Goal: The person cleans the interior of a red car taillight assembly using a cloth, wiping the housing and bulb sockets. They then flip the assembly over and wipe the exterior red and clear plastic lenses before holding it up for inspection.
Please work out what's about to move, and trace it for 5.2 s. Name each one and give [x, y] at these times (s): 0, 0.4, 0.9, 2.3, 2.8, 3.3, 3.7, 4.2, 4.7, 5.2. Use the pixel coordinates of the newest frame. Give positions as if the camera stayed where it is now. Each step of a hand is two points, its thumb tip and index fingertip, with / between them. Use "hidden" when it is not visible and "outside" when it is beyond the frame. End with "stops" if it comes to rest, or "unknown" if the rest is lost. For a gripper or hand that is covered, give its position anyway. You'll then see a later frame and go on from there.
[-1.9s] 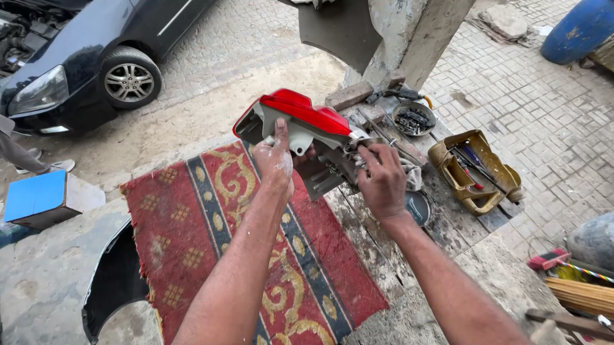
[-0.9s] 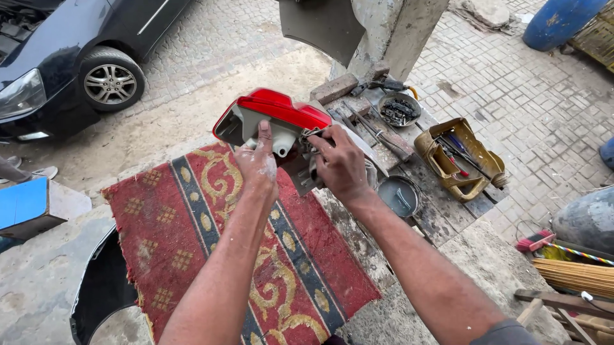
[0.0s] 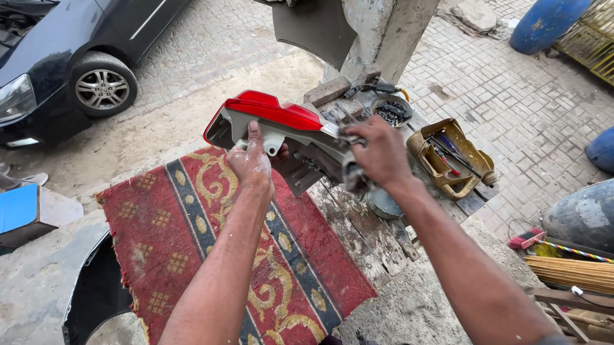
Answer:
dirty grey cloth: [353, 165] [351, 171] [357, 168] [281, 144] [275, 137] [270, 154] [304, 157] [257, 155] [283, 154] [328, 187]
left hand: [254, 122]/[265, 136] [244, 125]/[256, 142] [247, 122]/[256, 139] [252, 139]/[267, 150] [248, 140]/[264, 163] [248, 133]/[266, 148] [252, 140]/[265, 154] [228, 127]/[267, 142] [276, 136]/[282, 149] [255, 136]/[265, 147]
right hand: [355, 144]/[346, 136] [360, 167]/[346, 162] [366, 162]/[351, 152] [291, 159]/[280, 146] [291, 152]/[272, 140] [282, 156]/[261, 153] [310, 146]/[297, 140] [277, 157]/[255, 150] [294, 154]/[289, 150] [322, 182]/[325, 183]

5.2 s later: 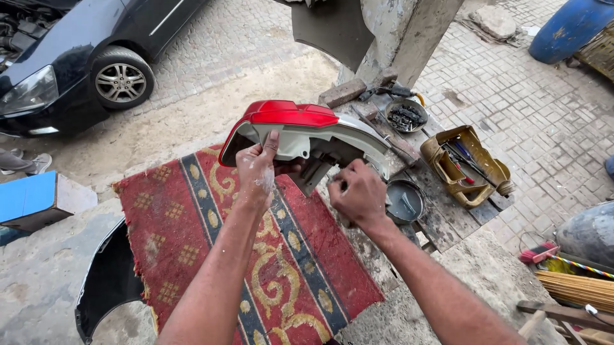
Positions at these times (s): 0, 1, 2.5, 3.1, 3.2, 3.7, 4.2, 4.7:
red car taillight assembly: [299, 142] [293, 139] [266, 171] [268, 180] [269, 178] [275, 173] [284, 172] [289, 176]
dirty grey cloth: [342, 188] [330, 151] [266, 208] [290, 232] [283, 199] [286, 188] [277, 209] [261, 164]
left hand: [273, 133]/[282, 145] [266, 164]/[237, 141] [242, 180]/[217, 164] [251, 184]/[223, 159] [243, 167]/[223, 158] [244, 159]/[234, 151] [239, 158]/[236, 148] [260, 160]/[261, 156]
right hand: [336, 183]/[339, 183] [330, 111]/[319, 106] [266, 212]/[262, 191] [289, 213]/[286, 213] [286, 191]/[280, 181] [285, 188]/[282, 175] [271, 207]/[261, 197] [263, 167]/[253, 154]

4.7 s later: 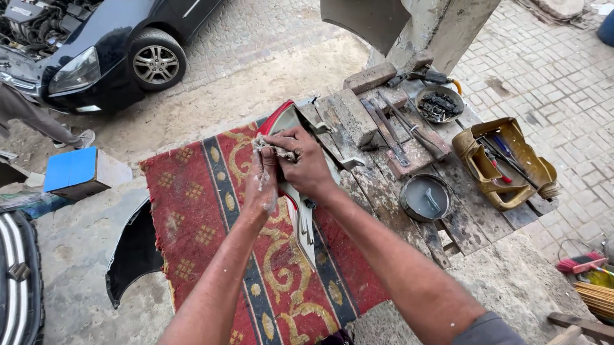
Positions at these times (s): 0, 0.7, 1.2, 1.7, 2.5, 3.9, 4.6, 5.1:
red car taillight assembly: [302, 163] [304, 159] [299, 157] [284, 153] [274, 169] [278, 171] [278, 173] [272, 171]
dirty grey cloth: [273, 149] [288, 175] [296, 199] [276, 168] [301, 233] [312, 257] [326, 243] [298, 143]
left hand: [272, 145]/[275, 141] [258, 144]/[285, 153] [268, 147]/[254, 131] [253, 162]/[229, 142] [238, 175]/[216, 154] [237, 176]/[217, 158] [235, 179]/[215, 162] [239, 175]/[219, 157]
right hand: [276, 152]/[266, 138] [285, 181]/[275, 163] [296, 205]/[290, 189] [276, 187]/[268, 159] [309, 250]/[300, 223] [322, 259]/[317, 252] [323, 259]/[317, 244] [298, 160]/[296, 141]

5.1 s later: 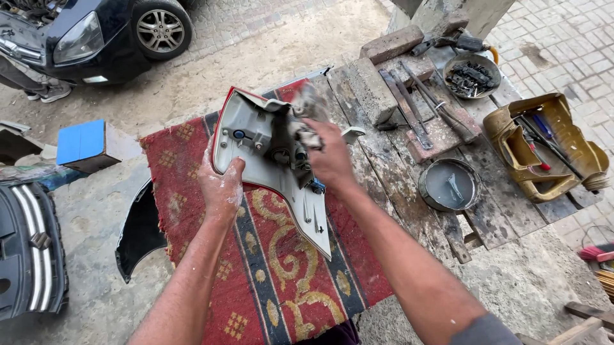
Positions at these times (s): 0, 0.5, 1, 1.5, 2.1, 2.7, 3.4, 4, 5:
red car taillight assembly: [276, 153] [281, 151] [284, 146] [283, 149] [282, 152] [285, 152] [286, 150] [297, 145] [277, 166]
dirty grey cloth: [305, 123] [317, 136] [309, 149] [332, 156] [347, 157] [341, 172] [366, 172] [372, 176] [344, 193]
left hand: [239, 158]/[217, 138] [249, 152]/[226, 131] [252, 152]/[232, 123] [250, 154]/[230, 126] [240, 153]/[223, 131] [243, 151]/[226, 133] [245, 143]/[225, 123] [269, 140]/[247, 126] [242, 165]/[210, 152]
right hand: [305, 142]/[303, 120] [314, 162]/[310, 134] [312, 154]/[305, 135] [328, 160]/[323, 148] [349, 175]/[340, 162] [343, 174]/[337, 160] [367, 157]/[370, 146] [374, 167]/[373, 160] [350, 198]/[351, 182]

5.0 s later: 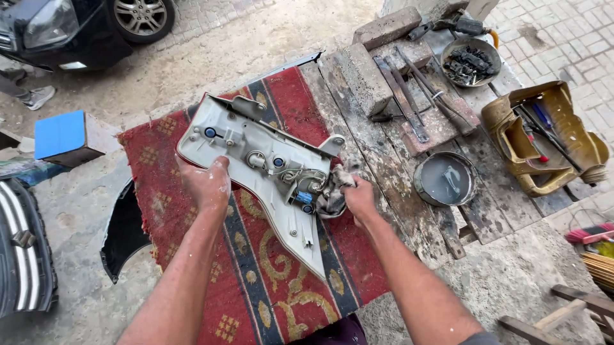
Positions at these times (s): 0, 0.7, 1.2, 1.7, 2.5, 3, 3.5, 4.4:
dirty grey cloth: [336, 188] [340, 207] [302, 185] [306, 184] [320, 198] [315, 176] [302, 165] [309, 173]
left hand: [225, 163]/[189, 150] [225, 168]/[191, 154] [227, 170]/[192, 156] [231, 163]/[197, 148] [237, 168]/[196, 154] [237, 169]/[202, 151] [236, 164]/[202, 146] [245, 170]/[212, 153]
right hand: [342, 193]/[343, 176] [340, 196]/[341, 201] [308, 193]/[299, 180] [318, 194]/[309, 175] [329, 201]/[322, 185] [330, 206]/[317, 189] [309, 206]/[299, 180] [308, 202]/[295, 189]

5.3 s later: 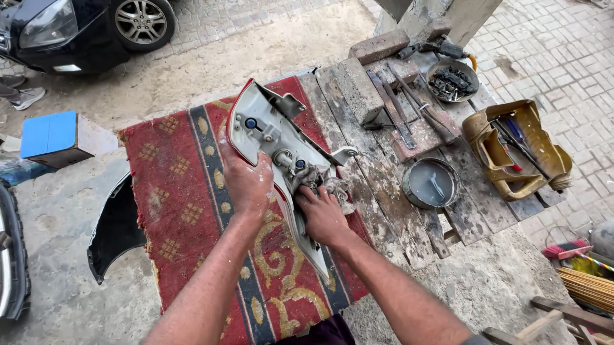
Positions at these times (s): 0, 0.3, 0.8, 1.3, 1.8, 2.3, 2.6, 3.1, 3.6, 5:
red car taillight assembly: [283, 161] [289, 161] [291, 160] [291, 158] [295, 159] [297, 160] [294, 158] [292, 159] [289, 160] [286, 160]
dirty grey cloth: [322, 182] [329, 181] [322, 148] [326, 170] [336, 168] [335, 167] [334, 179] [337, 182] [339, 176] [321, 207]
left hand: [262, 154]/[233, 136] [270, 160]/[239, 129] [269, 160]/[239, 133] [272, 157]/[242, 130] [281, 159]/[250, 124] [278, 155]/[247, 119] [274, 156]/[245, 133] [271, 159]/[245, 137] [267, 154]/[234, 129] [266, 156]/[237, 137]
right hand: [313, 219]/[297, 203] [310, 210]/[302, 202] [327, 197]/[317, 164] [332, 192]/[319, 176] [335, 188]/[330, 170] [330, 196]/[319, 178] [323, 203]/[319, 186] [322, 218]/[314, 189] [323, 213]/[315, 185] [320, 216]/[317, 194]

